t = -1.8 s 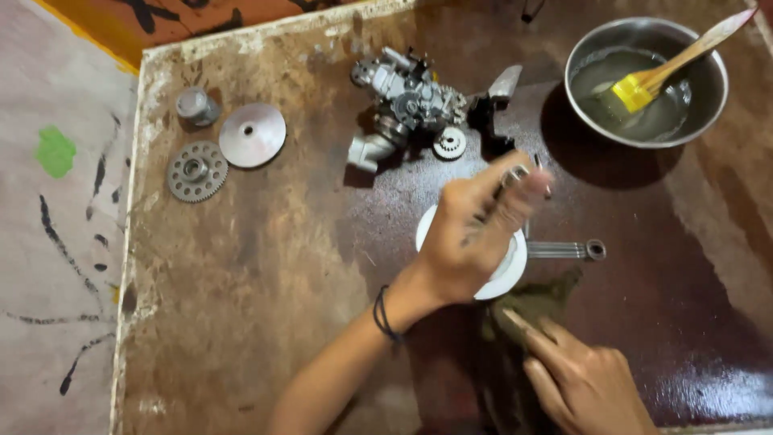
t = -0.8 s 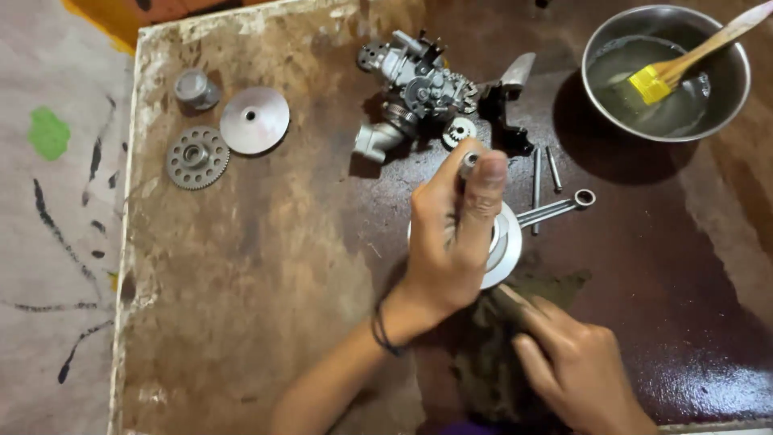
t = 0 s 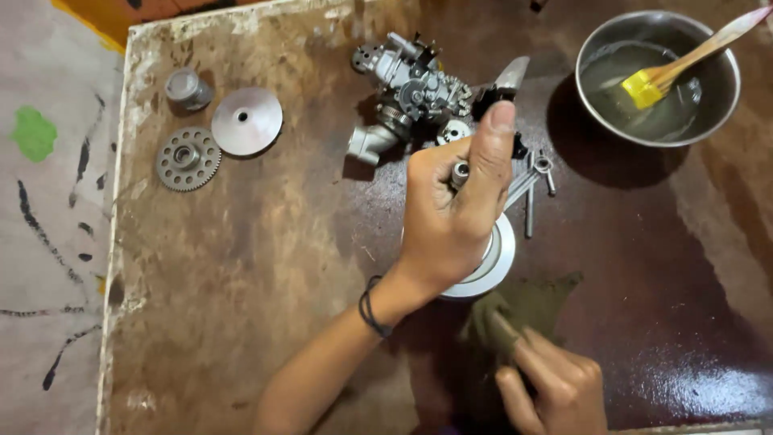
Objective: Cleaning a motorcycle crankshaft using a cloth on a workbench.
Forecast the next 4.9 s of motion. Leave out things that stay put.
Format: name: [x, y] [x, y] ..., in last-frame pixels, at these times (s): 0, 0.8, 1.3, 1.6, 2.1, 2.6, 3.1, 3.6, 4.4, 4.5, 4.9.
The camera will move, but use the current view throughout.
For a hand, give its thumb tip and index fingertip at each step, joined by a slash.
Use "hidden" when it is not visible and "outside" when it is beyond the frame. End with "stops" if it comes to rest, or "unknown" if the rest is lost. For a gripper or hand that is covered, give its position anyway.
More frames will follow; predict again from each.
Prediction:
steel crankshaft with connecting rod: [483, 251] [472, 268] [487, 249] [479, 240] [470, 240] [480, 242] [480, 245] [485, 258] [473, 238] [473, 243] [478, 252]
olive green cloth: [507, 326] [499, 350] [495, 320] [490, 303] [489, 311] [493, 302] [492, 322] [512, 320] [489, 311] [500, 305] [510, 323]
left hand: [518, 137]/[499, 219] [578, 240]/[555, 272] [499, 155]/[482, 229] [462, 139]/[470, 216] [427, 140]/[451, 209] [426, 152]/[453, 222] [449, 157]/[456, 234] [492, 183]/[466, 252] [486, 146]/[458, 221] [508, 153]/[477, 220] [519, 178]/[489, 230]
right hand: [506, 370]/[500, 321] [529, 286]/[536, 273] [511, 310]/[524, 261] [501, 286]/[515, 234] [496, 285]/[510, 242] [491, 322]/[511, 265] [510, 326]/[519, 272] [537, 318]/[530, 281] [494, 340]/[477, 306] [509, 343]/[492, 310] [538, 322]/[518, 287]

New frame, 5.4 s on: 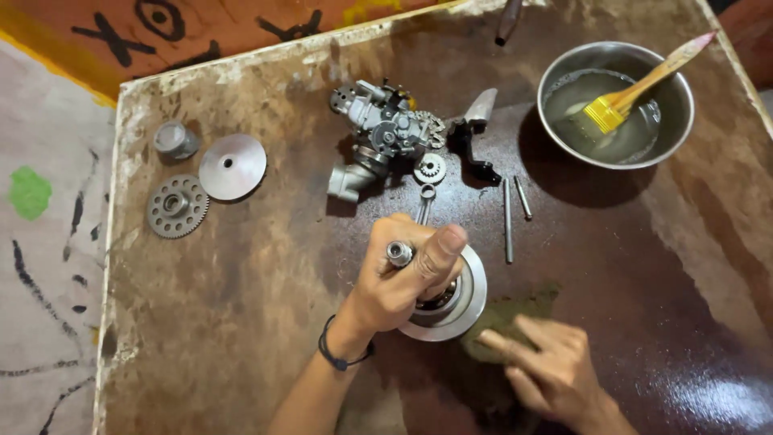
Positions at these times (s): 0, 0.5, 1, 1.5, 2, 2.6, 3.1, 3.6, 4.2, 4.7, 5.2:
steel crankshaft with connecting rod: [442, 294] [441, 282] [436, 278] [451, 276] [450, 276] [450, 277] [451, 282] [433, 290] [415, 294] [428, 281] [437, 283]
olive green cloth: [498, 344] [495, 342] [490, 350] [489, 354] [493, 352] [493, 352] [513, 341] [506, 351] [503, 344] [477, 350] [507, 347]
left hand: [456, 237]/[428, 289] [437, 200]/[415, 267] [444, 182]/[430, 250] [451, 155]/[457, 212] [447, 156]/[462, 204] [462, 144]/[476, 178] [448, 155]/[451, 222] [453, 202]/[458, 224] [439, 223]/[422, 276] [409, 194]/[411, 245] [448, 198]/[429, 254]
right hand: [514, 354]/[495, 323] [519, 335]/[502, 297] [514, 341]/[492, 306] [511, 350]/[495, 307] [530, 321]/[505, 284] [523, 331]/[500, 298] [546, 285]/[518, 258] [527, 336]/[503, 307] [530, 323]/[507, 288] [491, 354]/[463, 325] [523, 321]/[499, 296]

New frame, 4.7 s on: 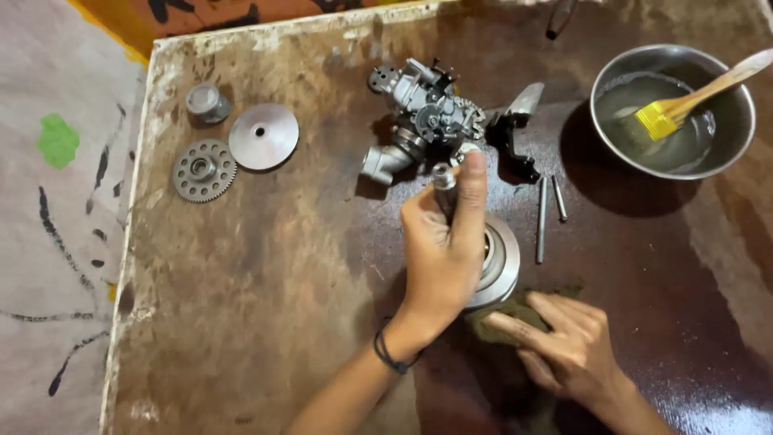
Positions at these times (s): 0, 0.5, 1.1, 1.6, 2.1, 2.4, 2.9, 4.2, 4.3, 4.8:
steel crankshaft with connecting rod: [486, 256] [494, 260] [473, 255] [477, 257] [484, 273] [501, 256] [494, 257] [492, 246] [490, 249] [485, 235]
olive green cloth: [507, 336] [536, 338] [526, 336] [518, 335] [526, 351] [528, 351] [529, 343] [498, 350] [503, 351] [509, 331]
left hand: [480, 162]/[470, 218] [519, 172]/[488, 229] [474, 174]/[444, 222] [487, 184]/[451, 234] [497, 230]/[464, 265] [502, 176]/[489, 220] [487, 138]/[480, 208] [539, 123]/[505, 179] [540, 123]/[501, 176] [535, 105]/[492, 151]
right hand: [521, 342]/[496, 309] [556, 313]/[535, 286] [543, 307]/[526, 274] [550, 316]/[531, 271] [547, 338]/[522, 300] [562, 332]/[549, 302] [525, 384]/[498, 327] [521, 335]/[510, 286] [516, 335]/[504, 277] [513, 330]/[510, 268]

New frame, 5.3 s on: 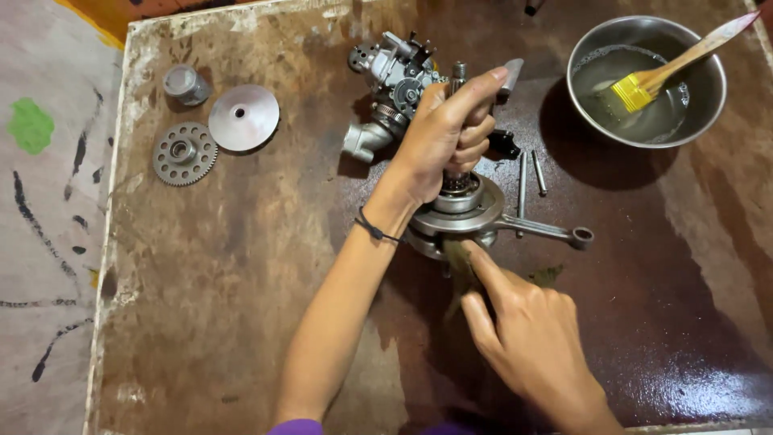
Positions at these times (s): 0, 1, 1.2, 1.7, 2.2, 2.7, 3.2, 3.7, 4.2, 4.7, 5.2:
steel crankshaft with connecting rod: [457, 205] [473, 218] [464, 214] [464, 219] [472, 224] [453, 229] [457, 218] [446, 222] [442, 223] [440, 218] [450, 218]
olive green cloth: [466, 288] [473, 304] [469, 298] [479, 303] [469, 307] [492, 322] [474, 308] [496, 306] [500, 309] [514, 305] [511, 300]
left hand: [497, 75]/[453, 122] [524, 85]/[497, 131] [501, 83]/[486, 126] [514, 89]/[490, 146] [521, 96]/[497, 155] [512, 106]/[465, 158] [495, 87]/[475, 134] [461, 93]/[436, 147] [453, 95]/[430, 147] [447, 94]/[416, 146] [454, 99]/[428, 149]
right hand: [467, 298]/[469, 237] [475, 284]/[486, 267] [470, 294]/[481, 254] [480, 310]/[483, 264] [483, 306]/[488, 264] [500, 245]/[500, 215] [484, 305]/[501, 248] [510, 248]/[512, 210] [521, 291]/[513, 244] [533, 268]/[528, 237] [513, 246]/[498, 221]

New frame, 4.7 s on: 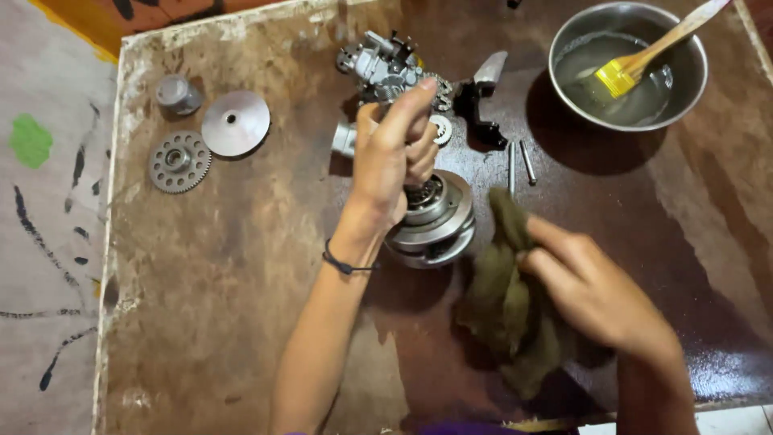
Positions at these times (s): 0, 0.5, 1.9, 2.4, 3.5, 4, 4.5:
steel crankshaft with connecting rod: [429, 209] [439, 210] [438, 210] [430, 207] [464, 223] [464, 216] [441, 211]
olive green cloth: [510, 296] [506, 291] [503, 295] [461, 291] [515, 297] [492, 291] [479, 296]
left hand: [431, 83]/[401, 137] [437, 88]/[414, 140] [436, 87]/[409, 143] [422, 93]/[398, 146] [495, 111]/[468, 164] [478, 96]/[455, 152] [451, 91]/[428, 142]
right hand: [527, 257]/[522, 226] [507, 236]/[491, 211] [503, 241]/[497, 207] [476, 290]/[477, 254] [522, 238]/[518, 211] [493, 273]/[500, 222] [483, 312]/[483, 232]

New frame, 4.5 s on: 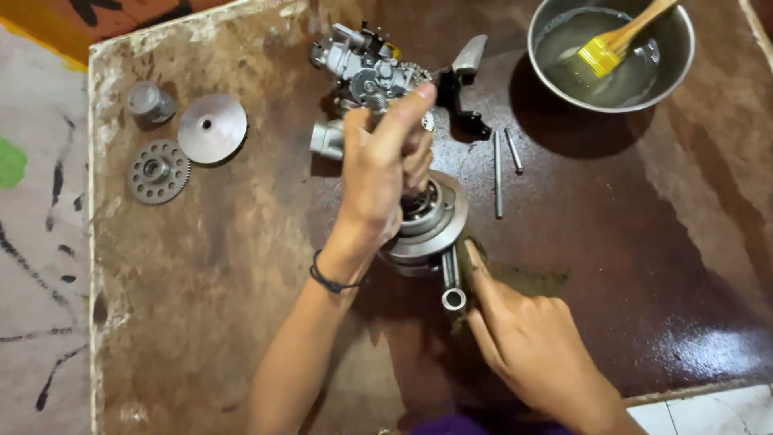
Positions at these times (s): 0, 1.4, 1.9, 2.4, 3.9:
steel crankshaft with connecting rod: [423, 215] [427, 215] [439, 214] [453, 229] [454, 249]
olive green cloth: [471, 296] [460, 303] [462, 317] [468, 314] [514, 316]
left hand: [427, 87]/[405, 143] [436, 91]/[409, 148] [450, 94]/[436, 153] [482, 110]/[445, 169] [520, 180]/[519, 225]
right hand: [476, 311]/[472, 230] [479, 282]/[461, 241] [470, 296]/[462, 257] [474, 305]/[465, 264] [509, 246]/[523, 196]

